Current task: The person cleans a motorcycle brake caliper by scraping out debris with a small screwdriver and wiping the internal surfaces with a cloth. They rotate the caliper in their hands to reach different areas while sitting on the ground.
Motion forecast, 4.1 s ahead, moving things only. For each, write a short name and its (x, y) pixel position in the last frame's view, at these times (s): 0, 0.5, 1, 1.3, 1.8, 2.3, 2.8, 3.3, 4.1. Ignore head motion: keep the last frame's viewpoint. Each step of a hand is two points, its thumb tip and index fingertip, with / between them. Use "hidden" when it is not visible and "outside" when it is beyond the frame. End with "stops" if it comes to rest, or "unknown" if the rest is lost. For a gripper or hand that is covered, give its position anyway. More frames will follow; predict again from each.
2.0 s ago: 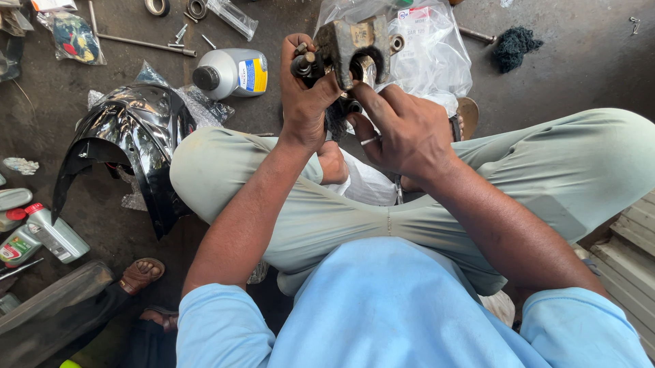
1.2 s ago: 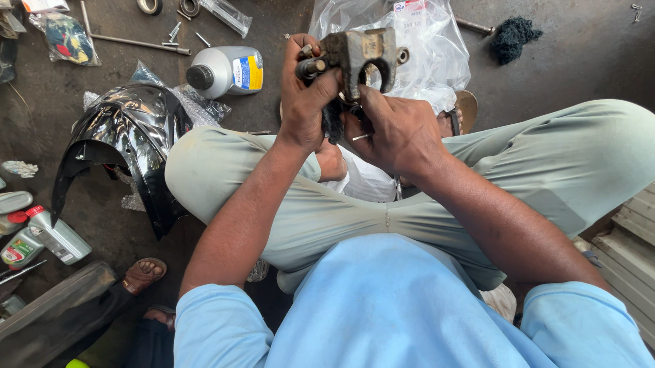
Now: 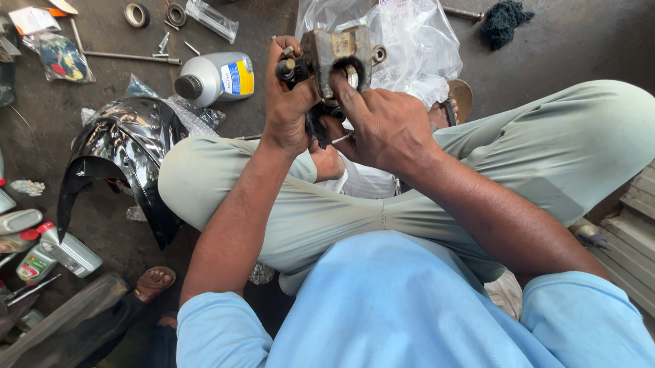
small green-handled screwdriver: (344, 138) (348, 144) (349, 144) (350, 141) (351, 134) (359, 129) (347, 125) stops
left hand: (321, 82)/(299, 58) (319, 83)/(304, 62) (327, 95)/(306, 59) (327, 90)/(308, 57) (315, 78)/(302, 54) (308, 68)/(294, 55) (309, 72)/(292, 55) stops

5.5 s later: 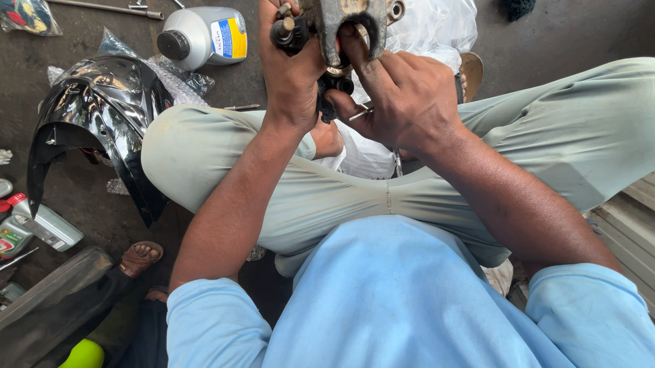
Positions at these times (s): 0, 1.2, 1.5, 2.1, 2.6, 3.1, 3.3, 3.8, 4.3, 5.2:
metal brake caliper: (338, 25) (348, 38) (347, 38) (352, 38) (351, 40) (357, 43) (361, 44) (364, 46) (356, 48) (325, 21)
small green-handled screwdriver: (361, 114) (360, 123) (354, 119) (362, 108) (370, 102) (373, 102) (373, 100) (375, 153) (357, 126) (433, 75)
left hand: (331, 35)/(303, 19) (333, 42)/(304, 25) (332, 42)/(305, 34) (334, 38)/(314, 31) (332, 39)/(315, 34) (338, 42)/(319, 33) (340, 44)/(323, 36) (341, 47)/(325, 35) (329, 38)/(327, 49) (302, 21)/(300, 5)
right hand: (328, 96)/(352, 35) (357, 115)/(348, 82) (354, 116)/(362, 90) (346, 113)/(358, 59) (343, 121)/(339, 71) (334, 124)/(339, 71) (334, 122)/(332, 82) (334, 110)/(337, 86) (345, 112)/(334, 68) (382, 74)/(383, 55)

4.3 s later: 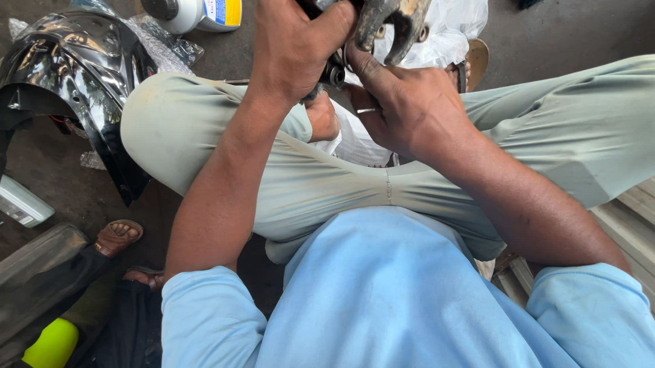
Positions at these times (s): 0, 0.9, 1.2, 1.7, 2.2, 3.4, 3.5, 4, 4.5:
metal brake caliper: (374, 22) outside outside outside outside outside outside stops
small green-handled screwdriver: (366, 110) (458, 58) (456, 46) (450, 48) (436, 68) (393, 110) (383, 100) (399, 100) (397, 99)
dark cleaning rag: hidden (334, 67) (341, 70) (347, 78) (342, 76) (339, 78) stops
black rubber seal ring: hidden (398, 58) (400, 7) (402, 21) (381, 32) hidden hidden hidden hidden
left hand: (345, 8)/(342, 21) outside (350, 0)/outside (363, 15)/outside (359, 10)/outside (356, 8)/outside (355, 9)/outside (363, 19)/outside (345, 14)/outside
right hand: (353, 95)/(347, 44) (402, 54)/(404, 32) (399, 34)/(422, 27) (392, 32)/(402, 30) (391, 37)/(389, 33) (383, 59)/(366, 24) (382, 60)/(371, 26) (386, 56)/(379, 13) (383, 53)/(376, 18)

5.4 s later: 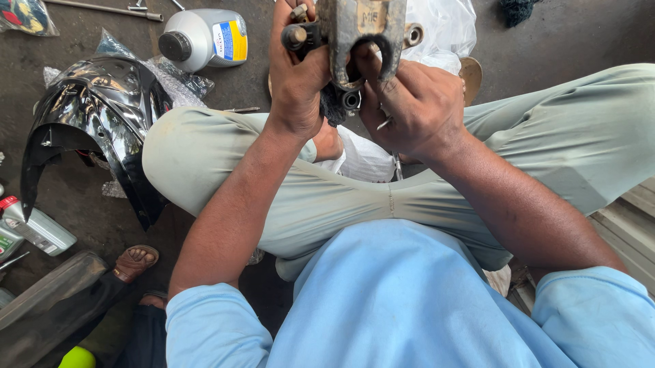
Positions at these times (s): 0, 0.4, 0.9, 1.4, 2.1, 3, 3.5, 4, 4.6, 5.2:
metal brake caliper: (357, 33) (358, 34) (361, 30) (357, 29) (349, 33) (368, 6) outside outside (338, 4) (330, 14)
small green-handled screwdriver: (385, 124) (379, 127) (369, 117) (363, 123) hidden hidden hidden (392, 92) (374, 98) (368, 105)
dark cleaning rag: (333, 106) (334, 106) (334, 104) (332, 104) hidden hidden hidden (329, 83) (321, 87) (320, 90)
left hand: (342, 51)/(320, 27) (344, 50)/(316, 37) (339, 46)/(319, 28) (332, 48)/(313, 32) (354, 25)/(331, 9) unknown
right hand: (370, 84)/(359, 50) (365, 82)/(361, 55) (368, 93)/(361, 47) (363, 97)/(354, 50) (397, 78)/(394, 65) (425, 54)/(425, 59) (379, 73)/(370, 48) (363, 57)/(353, 26) (358, 51)/(345, 39) (360, 65)/(344, 50)

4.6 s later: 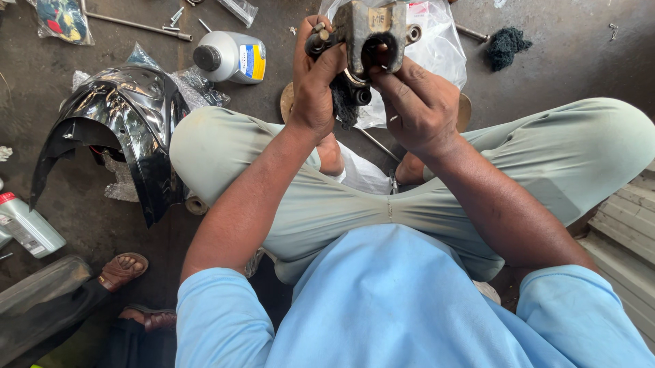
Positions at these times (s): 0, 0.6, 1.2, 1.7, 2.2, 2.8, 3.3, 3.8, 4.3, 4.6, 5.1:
metal brake caliper: (366, 39) (360, 46) (371, 42) (367, 46) (369, 49) (367, 49) (366, 45) (372, 52) (363, 50) (372, 58) (366, 48)
small green-handled screwdriver: (394, 119) (388, 125) (392, 124) (392, 124) (392, 122) (382, 124) (378, 118) (370, 120) (377, 127) hidden hidden
left hand: (342, 44)/(333, 33) (351, 60)/(334, 34) (365, 68)/(339, 34) (353, 58)/(332, 35) (360, 63)/(334, 35) (361, 62)/(332, 38) (350, 58)/(332, 36) (360, 67)/(336, 41) (353, 57)/(330, 39) (347, 60)/(336, 49) (349, 54)/(332, 43)
right hand: (381, 79)/(373, 66) (382, 91)/(370, 76) (381, 84)/(375, 67) (386, 86)/(374, 67) (393, 84)/(373, 69) (381, 102)/(370, 60) (377, 104)/(366, 62) (374, 113)/(367, 76) (376, 104)/(367, 69) (381, 115)/(371, 74) (373, 90)/(378, 69)

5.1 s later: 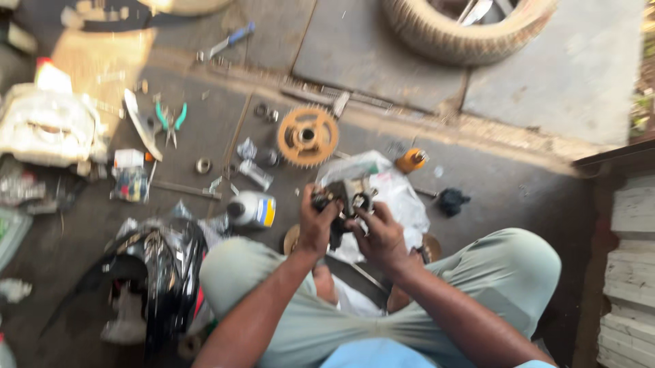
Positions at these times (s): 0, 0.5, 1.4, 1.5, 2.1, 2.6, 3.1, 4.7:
metal brake caliper: (348, 198) (345, 199) (345, 202) (348, 204) (335, 186) (339, 191) (330, 195) (327, 203)
small green-handled screwdriver: hidden hidden (376, 250) (375, 248) (385, 212) (380, 213) (374, 215) hidden
dark cleaning rag: (337, 233) (339, 235) (339, 236) (339, 237) (329, 225) (333, 225) (327, 223) (325, 222)
left hand: (337, 201)/(327, 195) (339, 201)/(329, 193) (340, 204)/(331, 195) (341, 206)/(332, 197) (324, 194)/(310, 184) (332, 202)/(319, 188) (324, 194)/(323, 187) (324, 200)/(318, 198)
right hand: (353, 223)/(356, 210) (354, 220)/(356, 211) (363, 213)/(366, 214) (363, 214)/(364, 216) (359, 201)/(356, 193) (354, 201)/(355, 202) (346, 207)/(350, 197) unknown

